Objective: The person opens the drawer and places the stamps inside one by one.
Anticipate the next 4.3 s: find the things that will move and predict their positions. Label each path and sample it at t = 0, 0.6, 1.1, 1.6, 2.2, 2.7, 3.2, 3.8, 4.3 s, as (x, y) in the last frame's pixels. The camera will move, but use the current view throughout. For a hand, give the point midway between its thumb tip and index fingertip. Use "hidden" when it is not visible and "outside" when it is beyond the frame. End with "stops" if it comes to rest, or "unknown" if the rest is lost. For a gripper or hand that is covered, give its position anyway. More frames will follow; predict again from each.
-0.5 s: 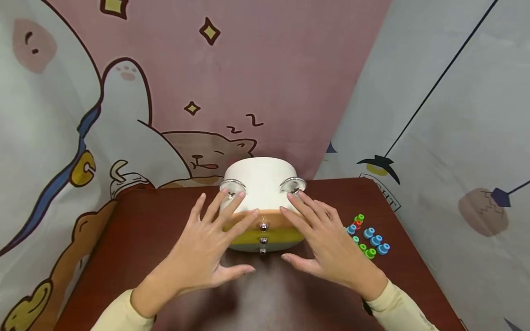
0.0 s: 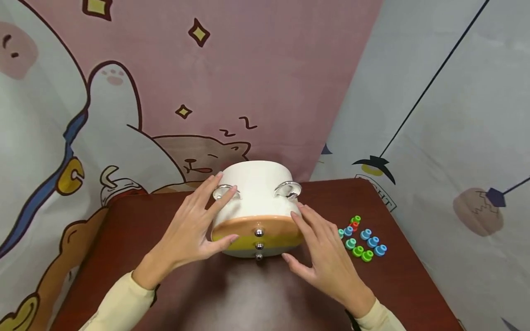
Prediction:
orange drawer: (258, 226) (258, 226) (258, 226) (258, 226) (258, 223) (258, 230) (259, 241) (261, 247) (263, 248)
left hand: (242, 213) (240, 198) (238, 195) stops
right hand: (294, 236) (296, 245) (282, 243) (266, 238) (263, 233) (264, 242) (265, 264) (270, 275) (283, 277)

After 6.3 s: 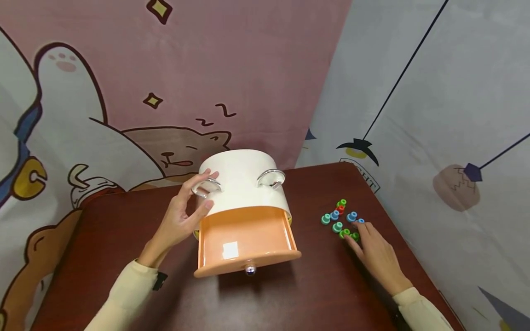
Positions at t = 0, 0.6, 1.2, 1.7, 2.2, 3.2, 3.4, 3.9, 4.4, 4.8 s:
pair of lime green stamps: (349, 234) (348, 235) (348, 236) (346, 244) (347, 245) (331, 208) (319, 207) (306, 206) (274, 215) (250, 227)
right hand: (356, 234) (351, 235) (351, 237) (353, 245) (352, 246) (338, 211) (329, 209) (315, 208) (284, 218) (259, 230)

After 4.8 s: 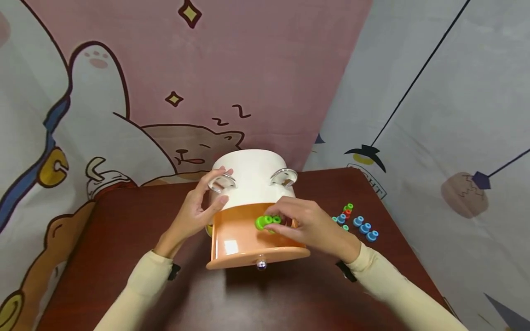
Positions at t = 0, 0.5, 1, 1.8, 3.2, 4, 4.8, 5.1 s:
pair of lime green stamps: (267, 222) (245, 229) (239, 231) stops
right hand: (273, 227) (249, 234) (242, 235) (243, 236) (303, 206) (329, 192) (342, 195) (346, 198)

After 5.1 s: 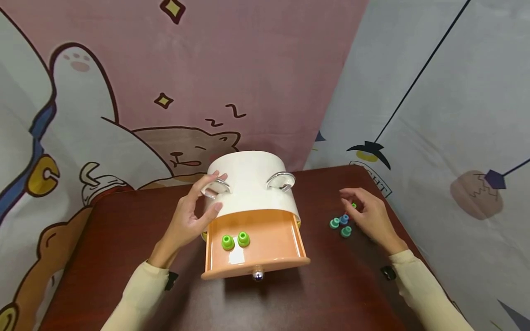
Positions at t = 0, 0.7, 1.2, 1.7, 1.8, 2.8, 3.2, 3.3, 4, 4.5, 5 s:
single lime green stamp: (354, 205) (354, 205) (354, 205) (350, 207) (351, 207) (362, 205) (361, 200) (359, 200) (335, 204) (315, 217) (295, 226)
right hand: (349, 199) (358, 203) (361, 206) (361, 207) (360, 207) (370, 204) (369, 199) (368, 199) (346, 202) (327, 215) (305, 224)

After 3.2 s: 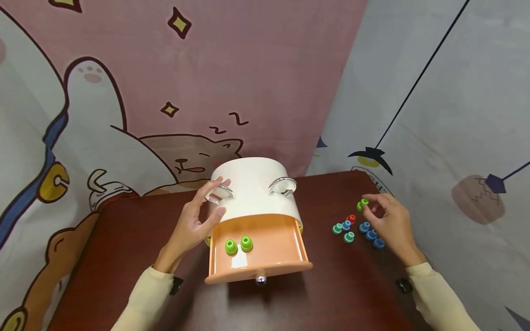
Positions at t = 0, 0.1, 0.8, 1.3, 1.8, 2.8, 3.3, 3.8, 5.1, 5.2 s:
single lime green stamp: (362, 204) (360, 204) (335, 208) (314, 221) (293, 230) (272, 238) (266, 238) (264, 239) (255, 242) (255, 242)
right hand: (370, 203) (369, 203) (347, 206) (328, 219) (307, 228) (284, 237) (280, 237) (280, 238) (280, 282) (276, 282)

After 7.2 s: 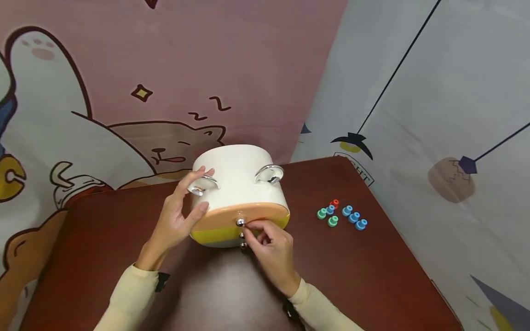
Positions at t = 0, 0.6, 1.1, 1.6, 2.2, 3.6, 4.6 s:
yellow drawer: (232, 234) (236, 232) (240, 234) (242, 241) (242, 252) (245, 259) (245, 259)
right hand: (250, 229) (247, 237) (247, 241) (249, 258) (250, 281) (288, 288) (325, 243)

